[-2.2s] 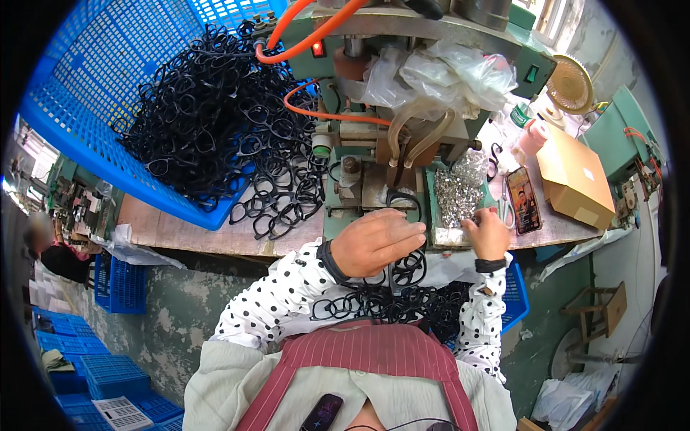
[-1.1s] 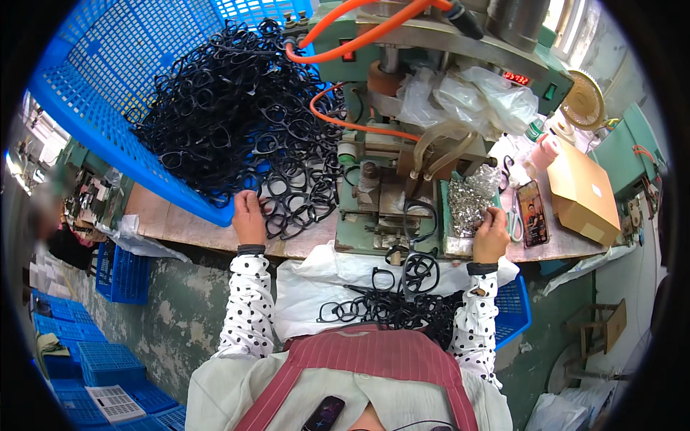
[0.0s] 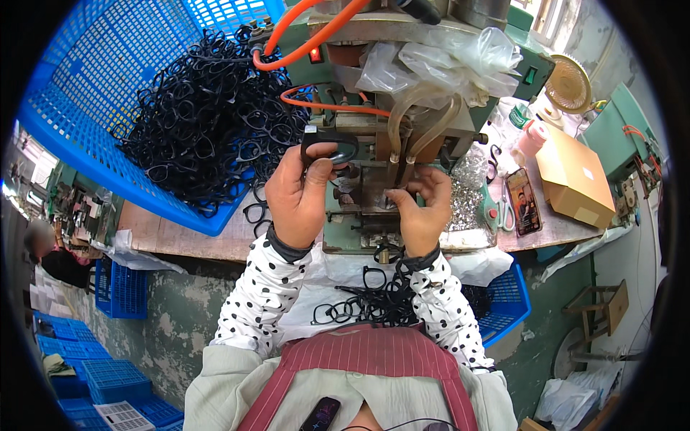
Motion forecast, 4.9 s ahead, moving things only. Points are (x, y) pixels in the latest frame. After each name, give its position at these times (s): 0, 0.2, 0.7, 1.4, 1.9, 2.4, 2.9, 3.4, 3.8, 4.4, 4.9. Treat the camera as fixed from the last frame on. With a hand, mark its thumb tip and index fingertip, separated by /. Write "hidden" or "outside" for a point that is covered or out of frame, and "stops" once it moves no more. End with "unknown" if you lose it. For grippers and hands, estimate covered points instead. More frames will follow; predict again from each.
black eyeglass frame: (327, 148) (358, 232) (404, 227) (405, 237) (405, 237) (400, 231) hidden hidden hidden hidden hidden
black eyeglass frame: hidden hidden hidden hidden (285, 183) (344, 219) (295, 152) (408, 229) (405, 227) (408, 237) (408, 237)
left hand: (326, 159)/(329, 148) (362, 220)/(375, 204) (397, 253)/(418, 243) (295, 173)/(303, 183) (288, 176)/(279, 161) (342, 213)/(341, 197) (323, 175)/(326, 156) (403, 257)/(422, 243) (399, 252)/(420, 240) (276, 232)/(288, 224) (289, 180)/(293, 179)
right hand: (392, 191)/(417, 171) (395, 189)/(421, 168) (458, 208)/(465, 201) (471, 199)/(474, 196) (449, 195)/(452, 189) (403, 196)/(417, 175) (393, 190)/(418, 160) (472, 195)/(480, 187) (467, 206)/(471, 204) (475, 203)/(477, 202) (471, 195)/(473, 191)

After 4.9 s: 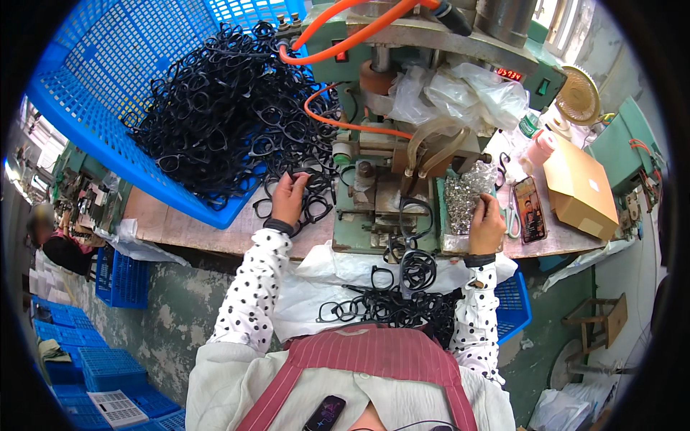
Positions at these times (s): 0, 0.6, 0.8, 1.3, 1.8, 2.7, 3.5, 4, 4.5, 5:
black eyeglass frame: (293, 185) (333, 189) (333, 140) (397, 237) (414, 229) (402, 234) (404, 227) hidden hidden hidden
black eyeglass frame: hidden hidden hidden hidden hidden hidden (344, 203) (414, 229) (415, 229) (413, 237)
left hand: (302, 177)/(305, 176) (331, 183)/(331, 167) (344, 155)/(347, 143) (395, 238)/(406, 225) (408, 255)/(428, 242) (321, 183)/(325, 180) (353, 210)/(356, 196) (410, 254)/(429, 242) (411, 261)/(423, 244) (334, 180)/(326, 176)
right hand: (480, 202)/(482, 197) (422, 198)/(427, 186) (407, 196)/(427, 177) (412, 190)/(435, 168) (468, 210)/(474, 205) (474, 205)/(475, 201) (413, 199)/(433, 177) (471, 194)/(486, 184) (479, 205)/(481, 204) (479, 206)/(481, 203)

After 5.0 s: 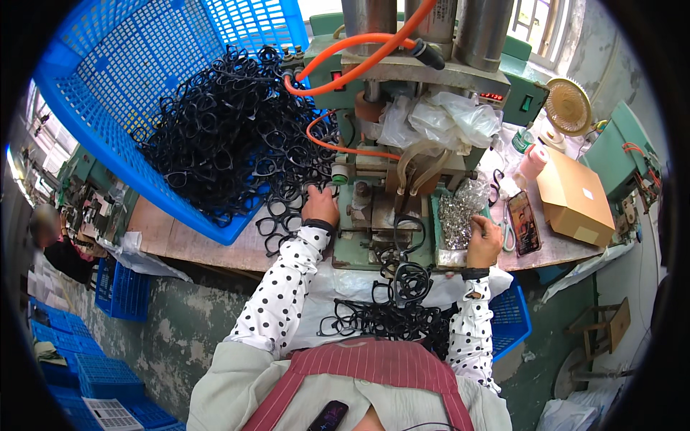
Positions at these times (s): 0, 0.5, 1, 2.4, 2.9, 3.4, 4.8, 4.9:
black eyeglass frame: hidden (347, 223) (398, 255) (410, 252) (410, 252) hidden hidden hidden
black eyeglass frame: hidden hidden hidden hidden (303, 211) (400, 251) (409, 253) (409, 253)
left hand: (334, 200)/(326, 196) (346, 222)/(354, 205) (407, 278)/(421, 262) (286, 221)/(280, 217) (306, 206)/(306, 203) (406, 273)/(422, 260) (309, 196)/(309, 191) (308, 199)/(307, 195)
right hand: (473, 221)/(475, 218) (440, 221)/(442, 209) (404, 211)/(425, 188) (471, 218)/(474, 215) (452, 215)/(453, 209) (406, 211)/(425, 191) (477, 224)/(477, 221) (475, 224)/(476, 221)

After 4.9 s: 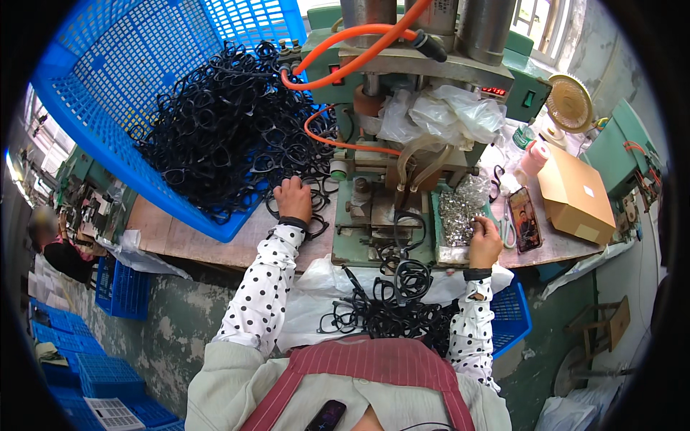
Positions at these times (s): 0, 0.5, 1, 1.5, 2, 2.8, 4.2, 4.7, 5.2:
black eyeglass frame: hidden (343, 223) (400, 250) (410, 242) (411, 249) (411, 249) hidden hidden hidden
black eyeglass frame: hidden hidden hidden hidden hidden (312, 203) (411, 245) stops
bunch of black eyeglass frames: (389, 318) (389, 318) (389, 318) (389, 318) (389, 318) (389, 318) (389, 318) (395, 317) (440, 327)
left hand: (308, 195)/(306, 191) (349, 222)/(355, 213) (403, 268)/(420, 257) (402, 270)/(427, 257) (382, 260)/(386, 241) (320, 207)/(303, 188) (400, 266)/(426, 258) (362, 320)/(352, 311) (354, 284)/(357, 280)
right hand: (476, 221)/(477, 218) (439, 214)/(439, 205) (406, 207)/(425, 183) (470, 218)/(479, 208) (477, 216)/(479, 214) (465, 212)/(466, 207) (457, 226)/(464, 222) (470, 214)/(473, 214) (466, 219)/(470, 212)

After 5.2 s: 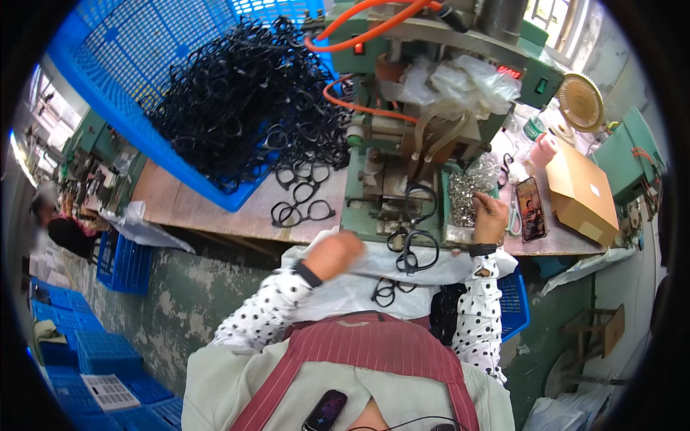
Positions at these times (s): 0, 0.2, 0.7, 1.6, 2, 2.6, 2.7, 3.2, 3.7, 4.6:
black eyeglass frame: (303, 212) (302, 210) (307, 176) (418, 216) (417, 225) (417, 225) (417, 225) (417, 225) hidden hidden
black eyeglass frame: hidden hidden hidden hidden hidden (304, 173) (307, 172) (348, 198) (350, 137) (397, 226)
left hand: (359, 258)/(362, 254) (310, 221)/(315, 214) (317, 174)/(315, 170) (414, 240)/(433, 229) (329, 161)/(336, 148) (310, 190)/(324, 184) (312, 179)/(322, 169) (351, 180)/(351, 164) (354, 135)/(356, 126) (397, 218)/(411, 201)
right hand: (472, 200)/(476, 194) (460, 190)/(461, 183) (417, 184)/(432, 166) (473, 208)/(479, 207) (479, 201)/(481, 197) (469, 196)/(470, 191) (457, 193)/(459, 184) (430, 184)/(430, 175) (409, 181)/(428, 170) (419, 177)/(441, 161)

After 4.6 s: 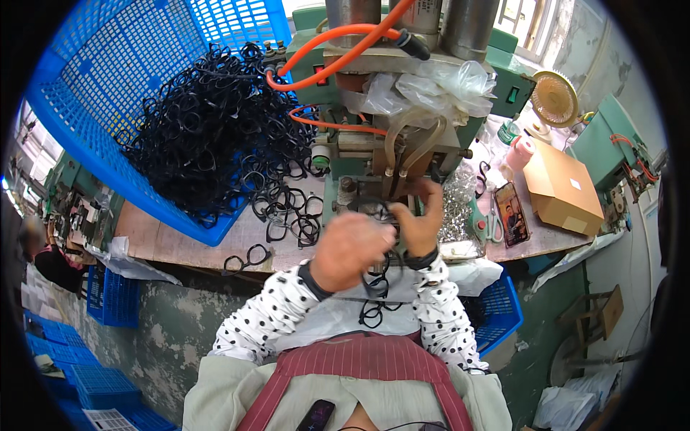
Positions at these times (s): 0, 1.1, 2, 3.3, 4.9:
black eyeglass frame: (379, 248) (415, 248) hidden hidden hidden
black eyeglass frame: (247, 259) (245, 258) (401, 248) (392, 251) hidden
left hand: (377, 247)/(389, 230) (260, 268)/(263, 254) (386, 256)/(411, 241) (368, 269)/(381, 251) (393, 270)/(414, 261)
right hand: (397, 201)/(419, 183) (471, 217)/(471, 214) (403, 215)/(409, 199) (461, 215)/(462, 214) (416, 200)/(434, 178)

